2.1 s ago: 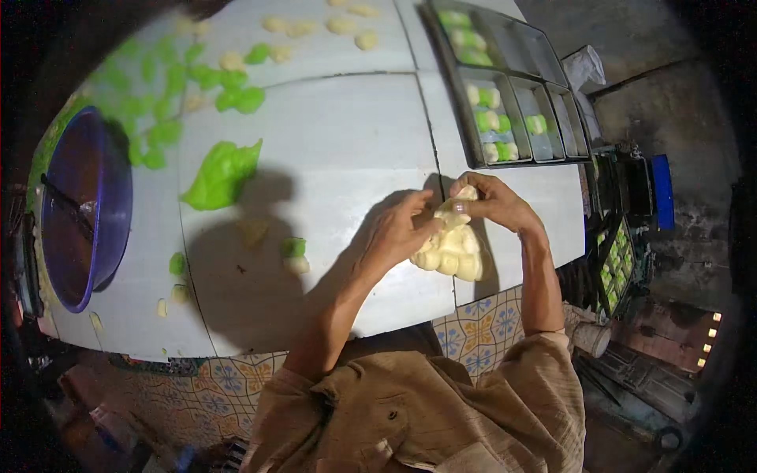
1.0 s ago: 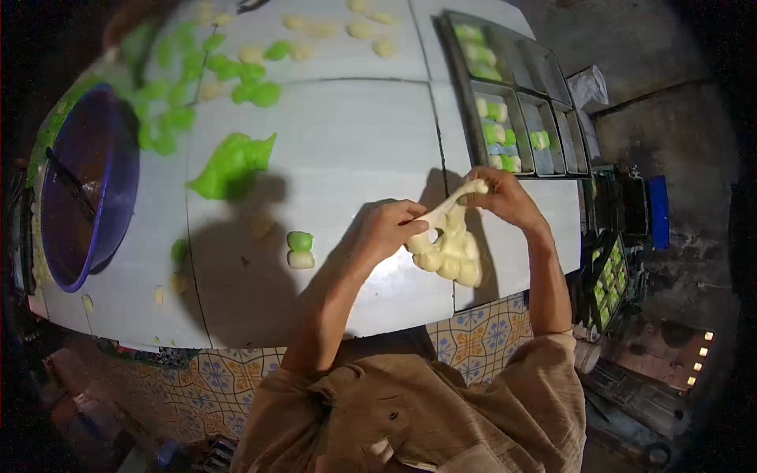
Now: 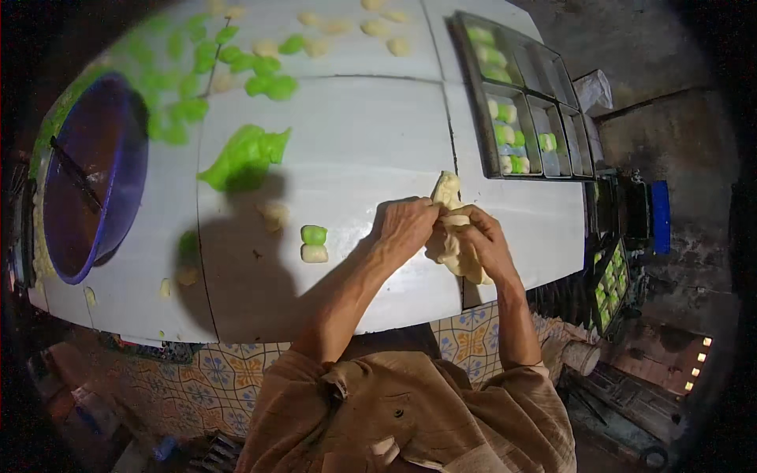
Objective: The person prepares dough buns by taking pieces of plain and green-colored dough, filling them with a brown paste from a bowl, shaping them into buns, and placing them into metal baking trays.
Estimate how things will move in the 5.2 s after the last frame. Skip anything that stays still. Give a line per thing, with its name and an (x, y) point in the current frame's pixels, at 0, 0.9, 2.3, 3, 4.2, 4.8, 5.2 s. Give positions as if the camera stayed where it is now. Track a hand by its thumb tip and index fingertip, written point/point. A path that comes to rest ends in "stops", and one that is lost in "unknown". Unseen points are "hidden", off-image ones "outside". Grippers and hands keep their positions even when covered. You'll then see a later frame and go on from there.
plain dough piece: hidden (462, 220) (349, 208) (143, 231) (101, 212) (262, 217) (295, 235)
left hand: (430, 215)/(431, 217) (454, 246)/(443, 233) (338, 218)/(331, 192) (177, 221)/(176, 200) (141, 248)/(152, 225) (257, 225)/(258, 203) (278, 212)/(291, 204)
right hand: (459, 227)/(450, 218) (460, 226)/(463, 203) (356, 205)/(358, 191) (119, 225)/(123, 213) (87, 199)/(93, 198) (269, 237)/(262, 202) (296, 221)/(296, 219)

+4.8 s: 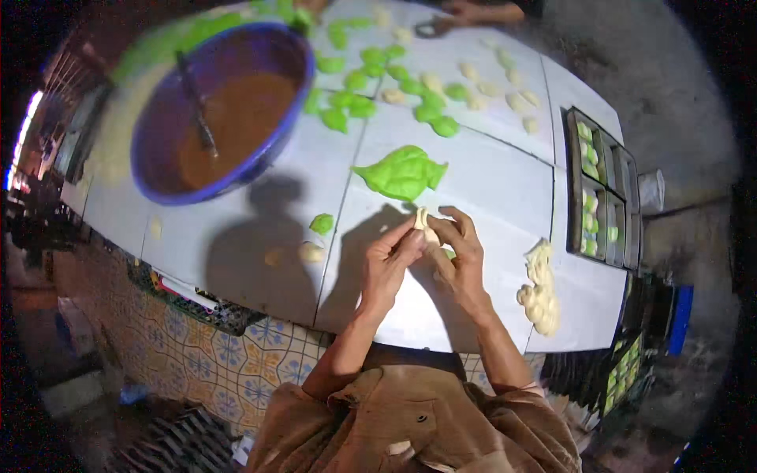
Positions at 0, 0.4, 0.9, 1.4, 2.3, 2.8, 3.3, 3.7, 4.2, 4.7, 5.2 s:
plain dough piece: (426, 228) (446, 252) (451, 256) (435, 289) (449, 241) (515, 251) (619, 251) stops
green dough bun: (448, 252) (448, 252) (448, 252) (448, 252) (445, 257) (507, 260) (611, 252) (599, 250) (610, 252) stops
plain dough bun: (442, 273) (442, 273) (442, 273) (442, 273) (442, 272) (501, 267) (607, 254) (596, 253) (607, 253) stops
left hand: (417, 233)/(415, 215) (441, 229)/(444, 226) (452, 255)/(454, 240) (443, 294)/(446, 280) (438, 283)/(432, 237) (492, 269)/(497, 214) (606, 254)/(618, 234) (595, 248)/(600, 241) (549, 239)/(548, 229) (516, 259)/(516, 242) (517, 307)/(527, 285)
right hand: (422, 246)/(431, 216) (453, 241)/(447, 240) (446, 273)/(457, 255) (439, 282)/(447, 276) (451, 245)/(460, 222) (517, 251)/(515, 243) (619, 249)/(615, 251) (606, 250)/(605, 258) (584, 288)/(582, 283) (548, 252)/(551, 242) (571, 292)/(566, 290)

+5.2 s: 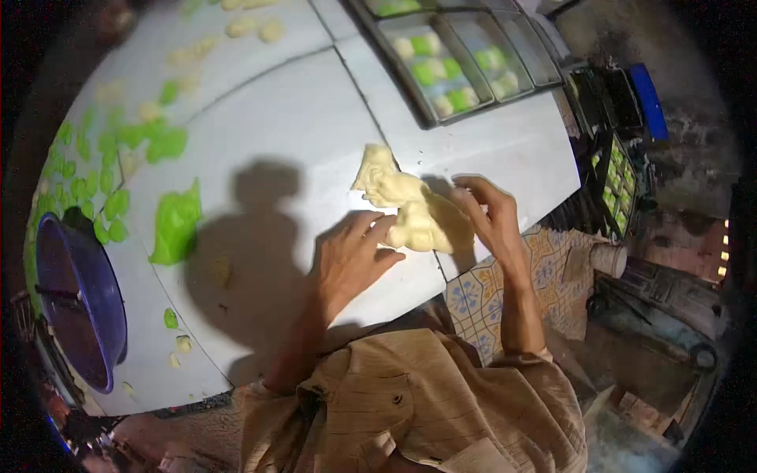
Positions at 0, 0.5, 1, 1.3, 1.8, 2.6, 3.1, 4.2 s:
plain dough piece: hidden (396, 261) (396, 330) (367, 274) (226, 305) (99, 309) (119, 305) (211, 261)
left hand: (396, 248)/(390, 218) (397, 281)/(388, 260) (404, 239)/(386, 242) (338, 257)/(347, 255) (218, 318)/(187, 290) (165, 341)/(158, 330) (170, 355)/(165, 345) (213, 274)/(210, 255)
right hand: (458, 190)/(454, 185) (410, 244)/(388, 246) (389, 325)/(385, 328) (361, 289)/(353, 264) (210, 318)/(207, 297) (94, 308)/(94, 301) (124, 314)/(124, 307) (213, 277)/(206, 266)

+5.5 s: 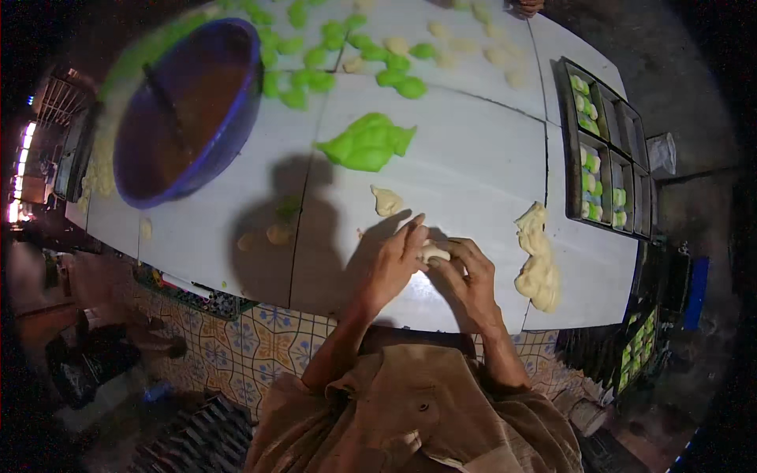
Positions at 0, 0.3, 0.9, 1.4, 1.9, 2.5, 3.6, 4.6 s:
green dough piece: hidden hidden (406, 131) (414, 133) (418, 143) (415, 166) (191, 147) (251, 168)
left hand: (424, 234)/(418, 218) (384, 224)/(376, 210) (389, 157)/(382, 120) (401, 155)/(397, 112) (398, 155)/(404, 139) (411, 179)/(405, 160) (249, 212)/(241, 198) (260, 174)/(287, 157)
right hand: (433, 259)/(437, 239) (439, 229)/(442, 220) (409, 140)/(410, 129) (419, 143)/(420, 131) (414, 149)/(416, 144) (418, 166)/(418, 155) (213, 144)/(208, 135) (284, 125)/(287, 130)

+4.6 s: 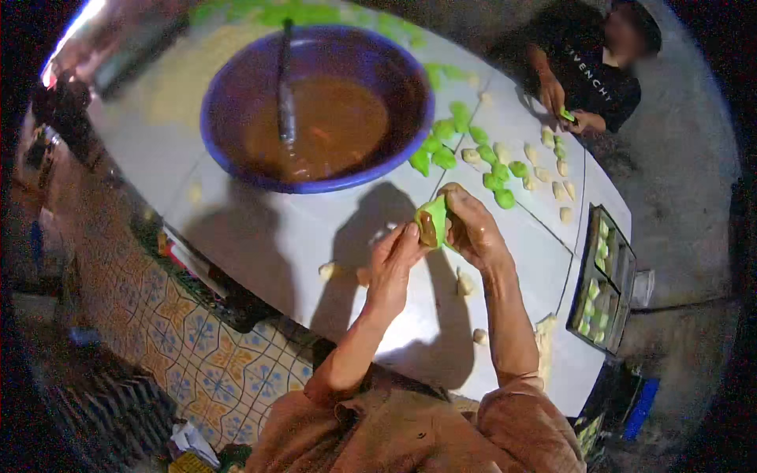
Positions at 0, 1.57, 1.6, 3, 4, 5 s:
green dough piece: (432, 222) (500, 316) (506, 315) (488, 326) stops
plain dough piece: (364, 276) (364, 276) (364, 276) (381, 280) (456, 303) (468, 303)
small plain dough scrap: (329, 271) (329, 271) (329, 271) (355, 277) hidden hidden
left hand: (411, 223)/(427, 218) (510, 308)/(508, 304) (509, 306)/(506, 303) (360, 279)/(357, 263) (442, 299)/(441, 292) (448, 289)/(453, 287)
right hand: (449, 195)/(440, 197) (501, 316)/(513, 301) (506, 320)/(515, 306) (393, 260)/(378, 258) (447, 305)/(447, 299) (476, 302)/(477, 286)

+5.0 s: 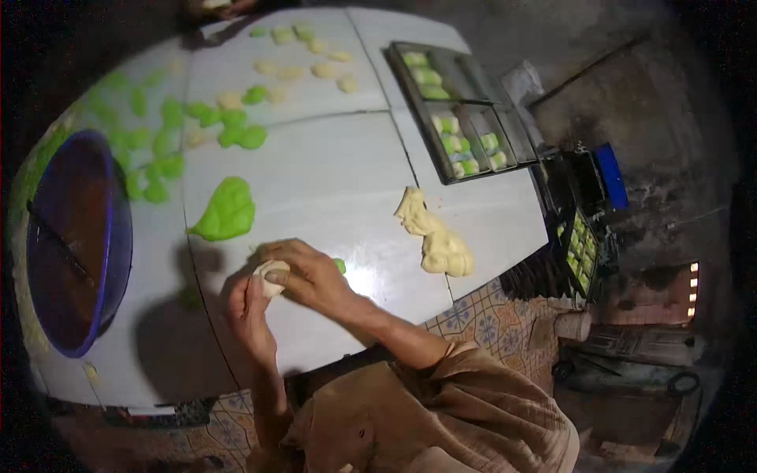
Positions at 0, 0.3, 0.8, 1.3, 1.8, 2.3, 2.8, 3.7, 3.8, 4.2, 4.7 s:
plain dough piece: (336, 281) (336, 281) (336, 281) (336, 281) (336, 281) (336, 281) (336, 281) (336, 281) (336, 281) (397, 228) (455, 177)
green dough piece: (339, 267) (339, 267) (339, 267) (339, 267) (339, 267) (339, 267) (339, 267) (339, 267) (339, 267) (400, 215) (456, 166)
plain dough piece: (271, 278) (200, 292) (74, 284) (107, 289) (107, 268) (207, 238) (252, 232) (327, 238) (328, 252) (333, 244) (464, 150)
left hand: (249, 279)/(261, 267) (200, 296)/(200, 265) (170, 308)/(159, 294) (166, 323)/(162, 312) (129, 284)/(142, 255) (220, 239)/(220, 227) (255, 223)/(260, 213) (297, 229)/(298, 220) (294, 237)/(288, 223) (294, 260)/(289, 238) (287, 257)/(281, 243)
right hand: (274, 273)/(267, 253) (210, 293)/(205, 277) (77, 276)/(83, 267) (120, 287)/(119, 280) (102, 227)/(108, 229) (224, 253)/(217, 229) (272, 247)/(267, 230) (342, 238)/(337, 226) (340, 246)/(337, 234) (324, 275)/(331, 240) (458, 161)/(462, 152)

